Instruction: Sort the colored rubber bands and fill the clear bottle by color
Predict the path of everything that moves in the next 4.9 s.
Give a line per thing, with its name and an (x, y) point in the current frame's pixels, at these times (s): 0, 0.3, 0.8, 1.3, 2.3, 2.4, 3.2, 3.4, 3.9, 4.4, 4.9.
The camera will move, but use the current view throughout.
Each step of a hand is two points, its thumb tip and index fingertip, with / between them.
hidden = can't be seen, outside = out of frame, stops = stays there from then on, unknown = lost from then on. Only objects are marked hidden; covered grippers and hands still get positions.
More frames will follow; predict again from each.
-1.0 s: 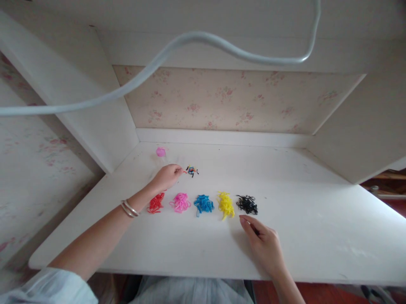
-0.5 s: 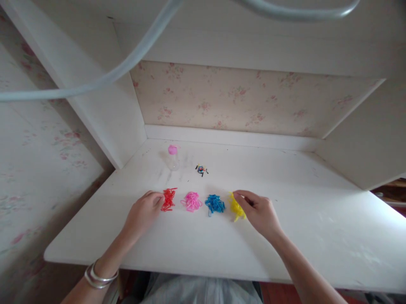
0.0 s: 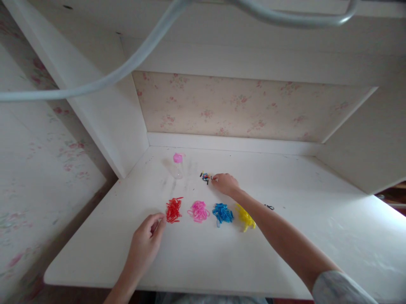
black rubber band: (212, 178) (214, 177) (267, 200) hidden hidden hidden hidden hidden hidden hidden hidden
black rubber band: (207, 182) (207, 182) (207, 182) (207, 182) (205, 185) (216, 193) hidden hidden hidden hidden hidden
left hand: (165, 221)/(164, 219) (166, 220)/(166, 219) (168, 222)/(167, 221) (195, 201)/(196, 200) (204, 186)/(204, 189) (214, 193)/(214, 196) (245, 194)/(244, 199) (221, 214)/(221, 220) (191, 242)/(193, 247) stops
right hand: (215, 180)/(214, 181) (218, 179)/(216, 181) (271, 204)/(268, 206) (288, 228)/(283, 225) (284, 230)/(278, 227) (283, 229)/(277, 227) (285, 230)/(277, 227) (279, 229)/(272, 227) (216, 192)/(213, 191) (208, 179)/(207, 181) (205, 180)/(206, 180)

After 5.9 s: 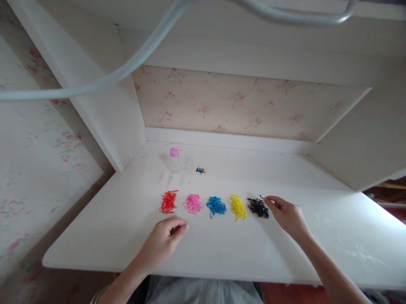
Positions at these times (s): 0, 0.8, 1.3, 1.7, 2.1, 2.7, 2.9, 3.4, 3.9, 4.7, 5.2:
blue rubber band: hidden (201, 171) (201, 170) (200, 169) (216, 195) hidden hidden hidden hidden hidden hidden
red rubber band: hidden hidden (203, 176) (203, 176) (203, 176) (203, 176) (203, 176) (200, 177) (169, 193) hidden hidden
left hand: (188, 224)/(189, 233) (202, 175)/(200, 174) (200, 172)/(199, 174) (200, 170)/(198, 172) (215, 191)/(213, 195) (184, 218)/(186, 221) (179, 223)/(182, 226) (178, 223)/(181, 229) (180, 224)/(184, 228) (206, 179)/(204, 178) (204, 173)/(202, 174)
right hand: (265, 199)/(264, 200) (274, 207)/(271, 208) (274, 207)/(270, 208) (273, 208)/(270, 208) (273, 207)/(269, 208) (235, 188)/(232, 190) (208, 182)/(208, 183) (200, 177)/(201, 181) (174, 191)/(176, 197) (246, 226)/(241, 226) (248, 227)/(242, 227)

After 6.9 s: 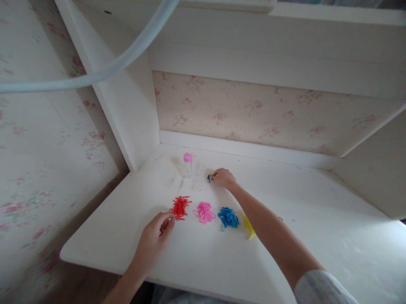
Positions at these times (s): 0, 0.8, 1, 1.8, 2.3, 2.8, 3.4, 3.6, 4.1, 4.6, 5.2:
red rubber band: (213, 176) (213, 175) (213, 175) (214, 175) (216, 173) (221, 178) (183, 199) hidden hidden hidden hidden
blue rubber band: hidden hidden hidden hidden hidden (215, 180) (215, 180) (215, 180) (215, 180) (212, 179) (225, 210)
left hand: (174, 220)/(175, 219) (174, 221)/(176, 220) (175, 221)/(177, 220) (175, 221)/(178, 221) (175, 221)/(177, 221) (175, 221)/(177, 221) (175, 221)/(178, 220) (175, 221)/(177, 220) (202, 199)/(203, 201) (206, 208)/(207, 212) (202, 214)/(204, 217)

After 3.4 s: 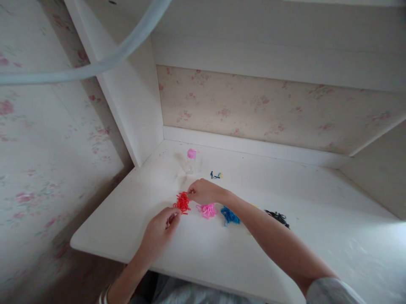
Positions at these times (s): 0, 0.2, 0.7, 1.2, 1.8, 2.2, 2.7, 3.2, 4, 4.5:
blue rubber band: (218, 177) (218, 177) (218, 177) (215, 175) (229, 206) hidden hidden hidden hidden hidden
left hand: (179, 215)/(181, 214) (179, 215)/(181, 214) (205, 194)/(206, 196) (210, 203)/(210, 207) (206, 208)/(207, 212) (211, 181)/(212, 182) (213, 175)/(212, 176) (214, 173)/(213, 175) (217, 210)/(216, 216) (202, 231)/(204, 235)
right hand: (192, 194)/(194, 200) (207, 183)/(205, 187) (225, 179)/(223, 177) (218, 177)/(216, 179) (234, 205)/(233, 211) (252, 214)/(246, 221) (277, 243)/(266, 242) (276, 243)/(266, 241) (258, 208)/(252, 210) (222, 173)/(220, 171)

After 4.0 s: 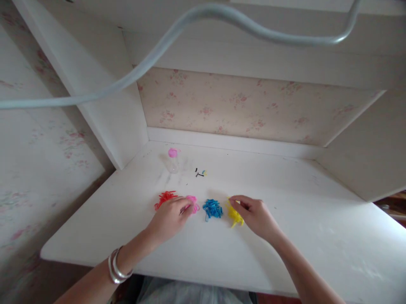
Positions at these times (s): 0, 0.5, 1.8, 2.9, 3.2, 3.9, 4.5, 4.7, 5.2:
blue rubber band: (204, 172) (203, 169) (210, 198) hidden hidden hidden hidden hidden hidden
yellow rubber band: (205, 173) (205, 173) (205, 173) (224, 187) (235, 201) hidden hidden hidden hidden
black rubber band: (197, 175) (197, 175) (197, 175) (197, 175) (197, 175) (197, 175) (251, 203) hidden hidden
left hand: (192, 206)/(193, 212) (177, 228)/(181, 232) (177, 230)/(180, 234) (179, 230)/(182, 234) (192, 209)/(195, 211) (196, 175)/(195, 177) (252, 203)/(250, 206) (250, 198)/(249, 203) (195, 234)/(198, 240)
right hand: (232, 201)/(228, 203) (204, 170)/(203, 168) (213, 195)/(210, 199) (226, 187)/(223, 189) (239, 202)/(235, 205) (280, 226)/(275, 222) (279, 225)/(274, 222) (278, 225)/(273, 222) (231, 194)/(228, 195)

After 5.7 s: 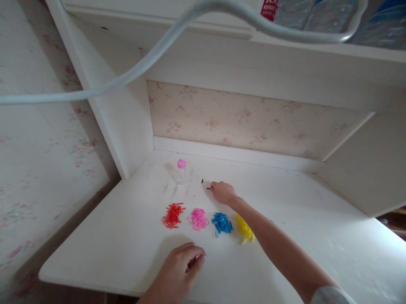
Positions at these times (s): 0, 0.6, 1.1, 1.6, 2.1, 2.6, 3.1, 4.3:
black rubber band: (209, 188) (266, 216) hidden hidden hidden hidden hidden hidden
black rubber band: (202, 181) (202, 181) (203, 179) (204, 180) (259, 214) hidden hidden hidden
yellow rubber band: (213, 185) (213, 185) (213, 185) (213, 185) (213, 185) (213, 185) (213, 186) (251, 219)
left hand: (205, 256)/(207, 265) (207, 222)/(209, 227) (207, 185)/(204, 183) (202, 182)/(200, 182) (259, 212)/(257, 213) (249, 226)/(249, 231) (215, 256)/(218, 263) (217, 260)/(219, 266)
right hand: (213, 188)/(214, 190) (271, 218)/(268, 219) (287, 234)/(283, 233) (287, 234)/(282, 233) (289, 233)/(283, 232) (288, 223)/(282, 221) (216, 187)/(216, 186) (260, 222)/(254, 225)

